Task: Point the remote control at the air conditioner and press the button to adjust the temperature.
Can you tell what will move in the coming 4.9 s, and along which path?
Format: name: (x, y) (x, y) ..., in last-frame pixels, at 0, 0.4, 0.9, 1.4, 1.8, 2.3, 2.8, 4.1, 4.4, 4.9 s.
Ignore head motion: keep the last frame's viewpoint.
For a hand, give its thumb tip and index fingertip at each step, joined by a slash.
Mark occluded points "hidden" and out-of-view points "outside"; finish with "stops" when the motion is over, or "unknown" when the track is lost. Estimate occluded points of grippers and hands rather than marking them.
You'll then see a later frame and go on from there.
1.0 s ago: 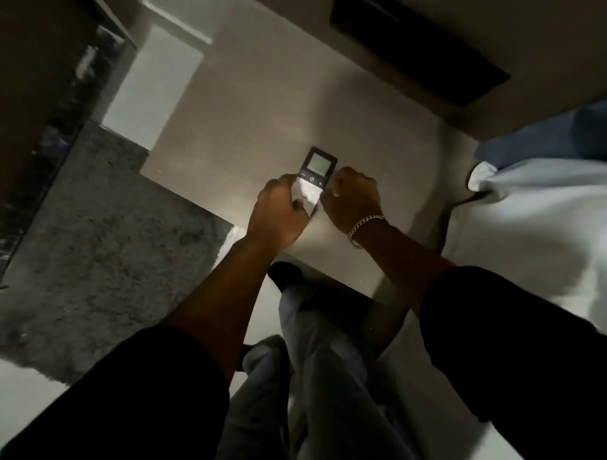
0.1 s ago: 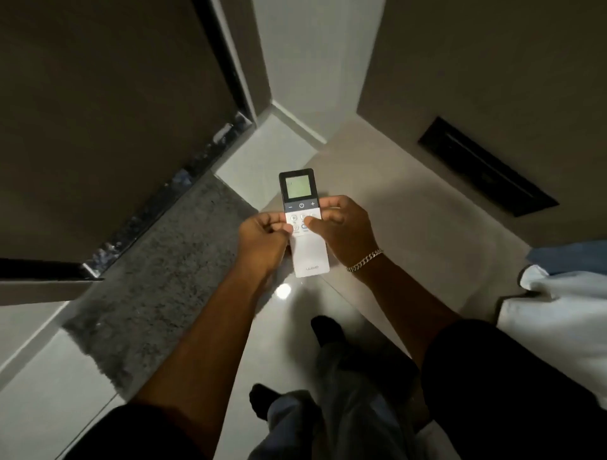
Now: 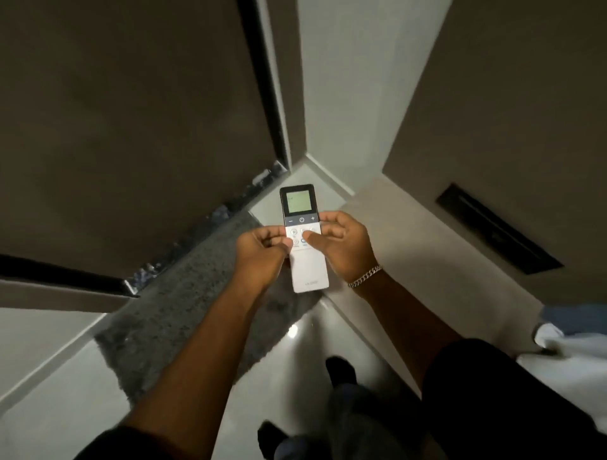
white and black remote control: (304, 238) outside hidden hidden hidden hidden hidden hidden hidden hidden
left hand: (286, 245)/(292, 236) outside unknown
right hand: (307, 240)/(317, 223) outside unknown

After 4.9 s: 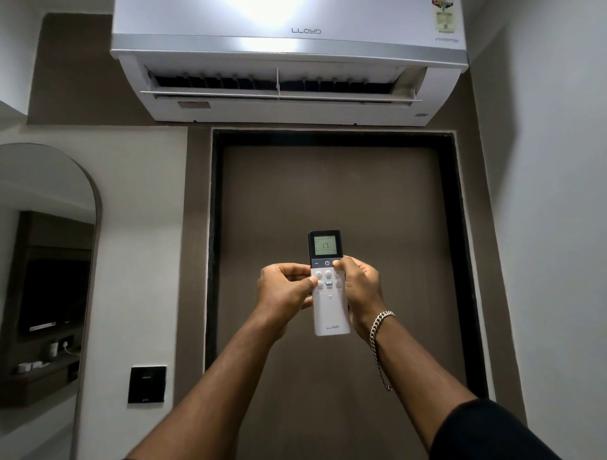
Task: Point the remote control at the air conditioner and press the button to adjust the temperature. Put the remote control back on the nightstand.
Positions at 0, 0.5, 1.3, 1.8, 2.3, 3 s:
white and black remote control: (328, 283) (331, 281) (384, 365) outside hidden hidden
left hand: (317, 276)/(314, 274) (320, 276)/(318, 272) (369, 362)/(369, 356) outside unknown
right hand: (334, 266)/(328, 272) (338, 265)/(332, 272) (389, 352)/(386, 357) outside unknown

